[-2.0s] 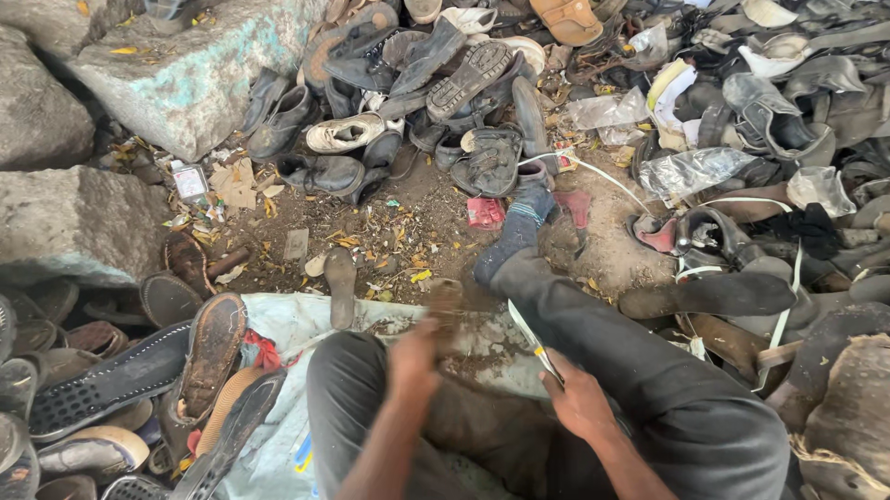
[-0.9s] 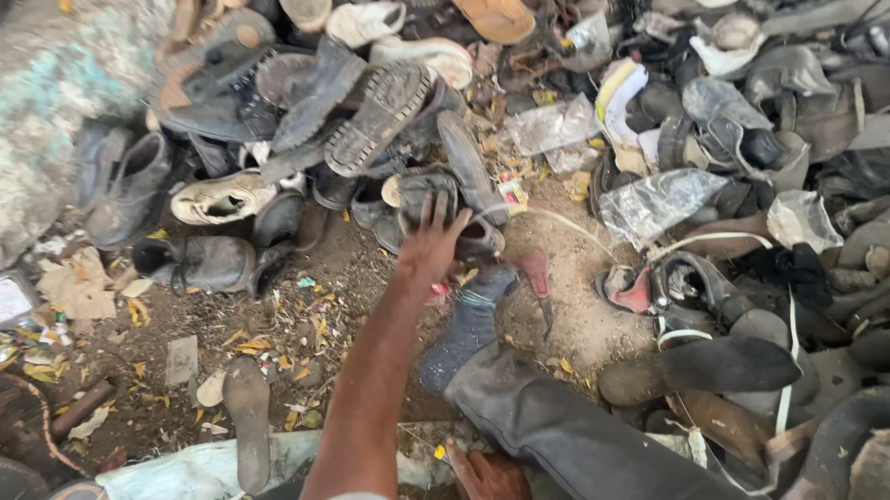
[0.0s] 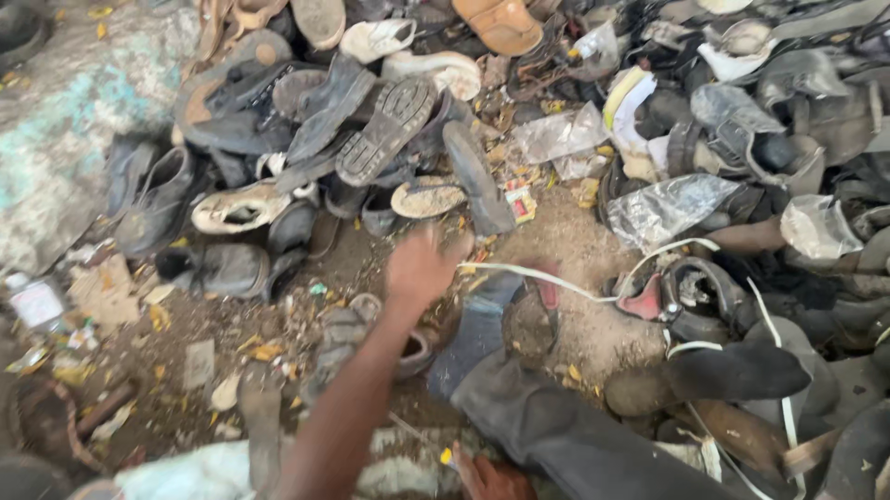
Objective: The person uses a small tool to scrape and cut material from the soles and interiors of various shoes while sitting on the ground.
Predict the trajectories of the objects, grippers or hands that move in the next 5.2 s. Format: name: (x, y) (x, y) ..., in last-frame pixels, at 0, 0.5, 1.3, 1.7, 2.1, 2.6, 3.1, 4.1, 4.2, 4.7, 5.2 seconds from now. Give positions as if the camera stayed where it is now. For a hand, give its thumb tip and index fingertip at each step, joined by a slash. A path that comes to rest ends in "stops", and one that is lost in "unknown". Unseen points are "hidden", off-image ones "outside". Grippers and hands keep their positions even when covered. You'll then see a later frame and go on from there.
knife with yellow band: (445, 456) (440, 456) (440, 464) (440, 449) (448, 457) (447, 430) (501, 420) (540, 443) (550, 444) (553, 451) outside
dark grey shoe with purple lining: (331, 108) (331, 108) (331, 108) (331, 108) (331, 108) (348, 313) outside (454, 495) outside outside (443, 478)
grey leather lace-up shoe: (477, 176) (444, 255) (430, 356) stops
purple slip-on shoe with beige sole: (427, 197) (427, 197) (441, 211) (375, 334) (339, 277) stops
grey shoe with treaded brown sole: (387, 131) (387, 131) (389, 142) (386, 171) stops
left hand: (468, 251)/(426, 241) (454, 277)/(437, 236) (406, 244)/(405, 205) (337, 369)/(344, 318) (439, 222)/(406, 215) (337, 345)/(338, 350) (387, 485)/(381, 490) (514, 453)/(501, 462) (491, 445)/(476, 426) (460, 453)/(447, 443) (447, 428)/(429, 412)
right hand: (469, 476)/(459, 444) (467, 470)/(453, 444) (469, 467)/(459, 440) (464, 468)/(455, 440) (473, 477)/(464, 448) (467, 460)/(462, 425) (510, 449)/(510, 418) (545, 474)/(552, 443) (552, 480)/(561, 447) (552, 490)/(561, 454) outside

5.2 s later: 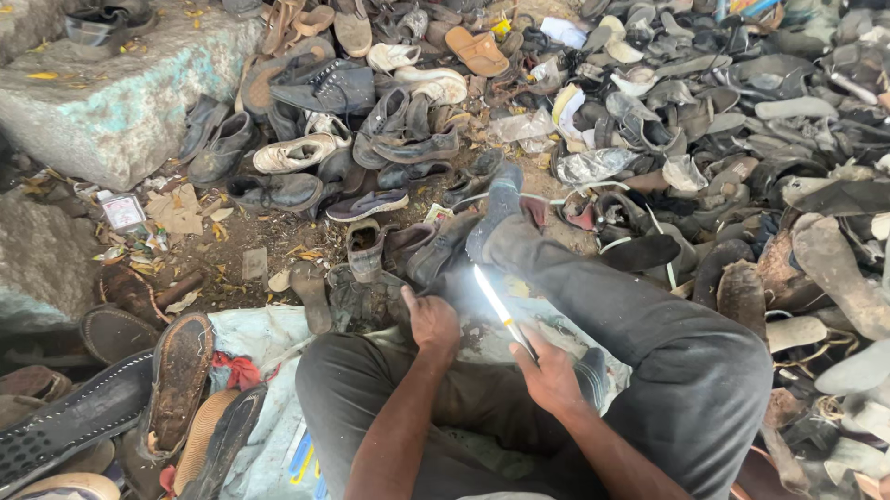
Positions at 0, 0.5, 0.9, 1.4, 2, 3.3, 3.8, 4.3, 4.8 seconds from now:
knife with yellow band: (508, 321) (512, 332) (511, 329) (488, 308) (493, 333) (468, 339) (441, 341) (454, 363) (481, 339)
dark grey shoe with purple lining: (459, 294) (450, 296) (448, 292) (449, 286) (448, 285) (455, 286) (454, 287) (456, 291) (472, 282)
left hand: (448, 315)/(433, 307) (457, 313)/(447, 299) (468, 307)/(464, 308) (465, 312)/(461, 308) (461, 306)/(454, 300) (459, 301)/(446, 302) (453, 298)/(436, 309) (440, 323)/(434, 321) (488, 309)/(474, 307)
right hand: (514, 346)/(520, 326) (516, 348)/(519, 338) (514, 347)/(519, 332) (493, 328)/(494, 308) (501, 352)/(501, 327) (469, 348)/(464, 349) (446, 361)/(447, 360) (459, 376)/(456, 372) (483, 351)/(481, 341)

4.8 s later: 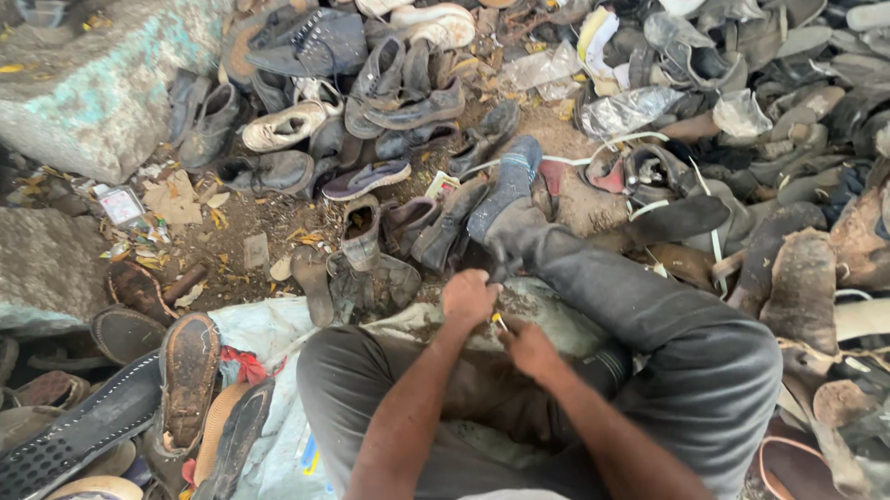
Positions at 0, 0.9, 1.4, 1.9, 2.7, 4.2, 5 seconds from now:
knife with yellow band: (496, 318) (494, 350) (507, 354) (522, 349) (544, 341) (511, 294) (503, 330)
dark grey shoe with purple lining: (480, 264) (488, 276) (499, 285) (502, 276) (500, 286) (438, 296) (438, 296)
left hand: (503, 287)/(488, 284) (502, 278)/(493, 284) (510, 270)/(510, 279) (516, 266)/(516, 280) (524, 332)/(523, 327) (489, 280)/(481, 276) (477, 273)/(466, 278)
right hand: (499, 331)/(497, 319) (492, 366)/(495, 353) (500, 363)/(498, 350) (480, 353)/(481, 342) (541, 357)/(545, 351) (520, 304)/(520, 298) (511, 349)/(510, 325)

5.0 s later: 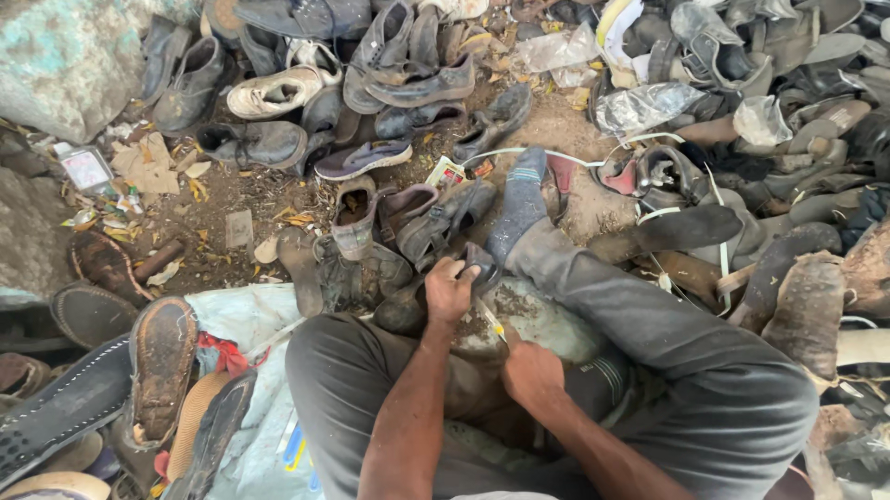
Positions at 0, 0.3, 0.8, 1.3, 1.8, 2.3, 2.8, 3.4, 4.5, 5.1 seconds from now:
knife with yellow band: (498, 328) (487, 330) (484, 335) (487, 320) (487, 296) (483, 321) (467, 326) (463, 384) (482, 319) (457, 297)
dark grey shoe with purple lining: (434, 289) (432, 286) (430, 286) (449, 268) (467, 261) (470, 265) (470, 261) (449, 259) (433, 251) (422, 247)
left hand: (476, 268)/(464, 272) (469, 266)/(455, 272) (459, 260)/(448, 265) (450, 299)/(437, 293) (466, 294)/(453, 296) (467, 294)/(459, 297) (466, 292)/(459, 290) (458, 278)/(455, 287) (439, 289)/(416, 273) (437, 288)/(407, 277)
right hand: (505, 348)/(505, 322) (490, 359)/(498, 326) (492, 361)/(496, 344) (489, 334)/(494, 326) (488, 307)/(490, 305) (483, 331)/(485, 330) (469, 340)/(473, 343) (458, 393)/(459, 405) (486, 335)/(489, 317) (460, 313)/(460, 293)

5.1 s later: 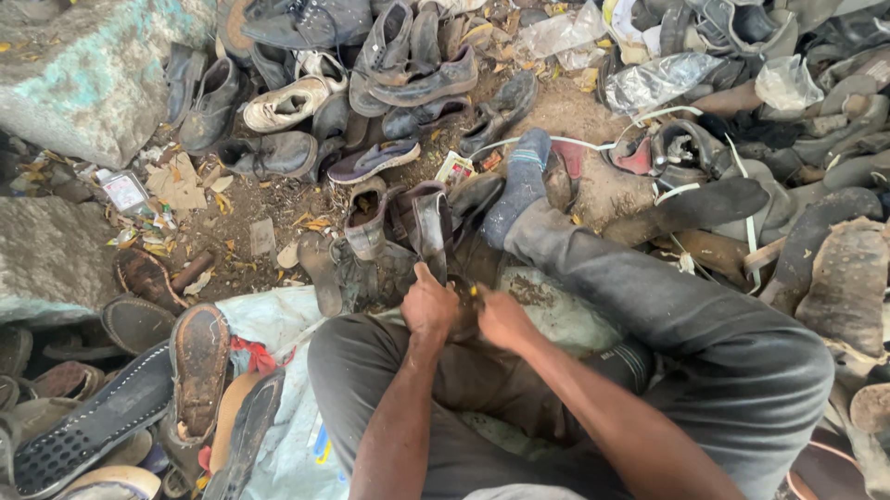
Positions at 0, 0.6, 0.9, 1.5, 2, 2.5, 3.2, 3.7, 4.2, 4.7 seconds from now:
knife with yellow band: (474, 290) (480, 318) (462, 316) (475, 338) (541, 334) (502, 330) (525, 316) (502, 320) (511, 301) (542, 283)
dark grey shoe with purple lining: (435, 243) (428, 250) (418, 254) (406, 276) (246, 299) (418, 238) (436, 277) hidden hidden hidden
brown shoe sole: (473, 271) (475, 280) (476, 280) (467, 291) (467, 291) (467, 291) (467, 291) (467, 291) (457, 288) (341, 357)
left hand: (453, 282)/(423, 273) (444, 286)/(415, 277) (431, 287)/(404, 281) (423, 314)/(404, 312) (303, 316)/(269, 330) (447, 283)/(417, 264) (405, 297)/(404, 282) (820, 281)/(806, 248) (451, 289)/(428, 290) (302, 383)/(309, 364)
right hand: (478, 306)/(477, 286) (482, 328)/(481, 327) (467, 328)/(468, 334) (484, 353)/(484, 351) (549, 358)/(539, 332) (509, 340)/(497, 323) (531, 332)/(522, 311) (506, 335)/(503, 316) (518, 318)/(515, 296) (543, 305)/(544, 280)

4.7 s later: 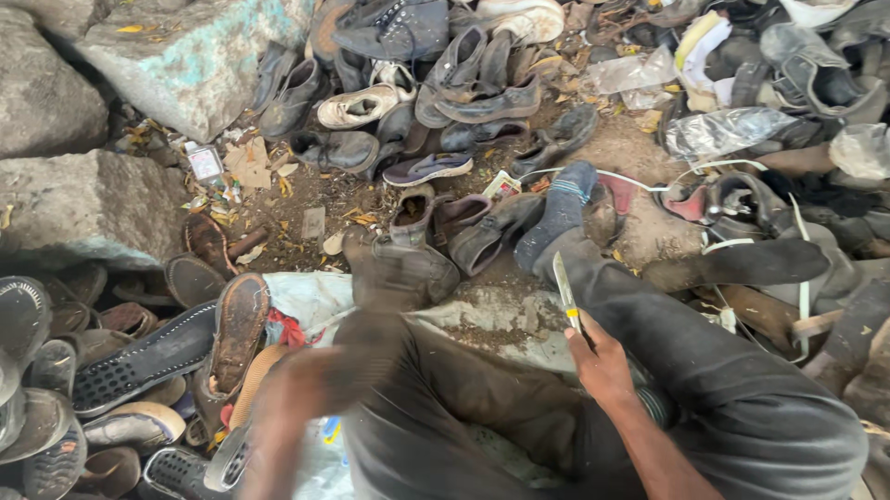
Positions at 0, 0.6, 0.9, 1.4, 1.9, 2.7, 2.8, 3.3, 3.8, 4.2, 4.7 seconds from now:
knife with yellow band: (572, 312) (547, 327) (550, 320) (587, 305) (561, 313) (580, 339) (561, 322) (539, 308) (538, 318) (533, 322) (526, 333)
small grey-brown shoe: (410, 218) (415, 209) (414, 218) (486, 293) (513, 281) (525, 286) (528, 284) (535, 299) (535, 299) (529, 293) (523, 286)
left hand: (324, 364)/(334, 348) (442, 226)/(425, 215) (419, 245)/(419, 236) (467, 319)/(471, 316) (513, 298)/(512, 296) (520, 271)/(505, 284) (521, 280)/(507, 291) (515, 291)/(513, 288) (513, 287)/(508, 283) (508, 283)/(501, 280) (507, 282)/(502, 279)
right hand: (568, 334)/(574, 310) (547, 344)/(555, 322) (552, 342)/(559, 319) (579, 326)/(589, 304) (562, 335)/(568, 317) (581, 353)/(584, 330) (567, 341)/(569, 318) (545, 328)/(546, 313) (549, 342)/(547, 318) (536, 338)/(538, 314) (527, 341)/(526, 352)

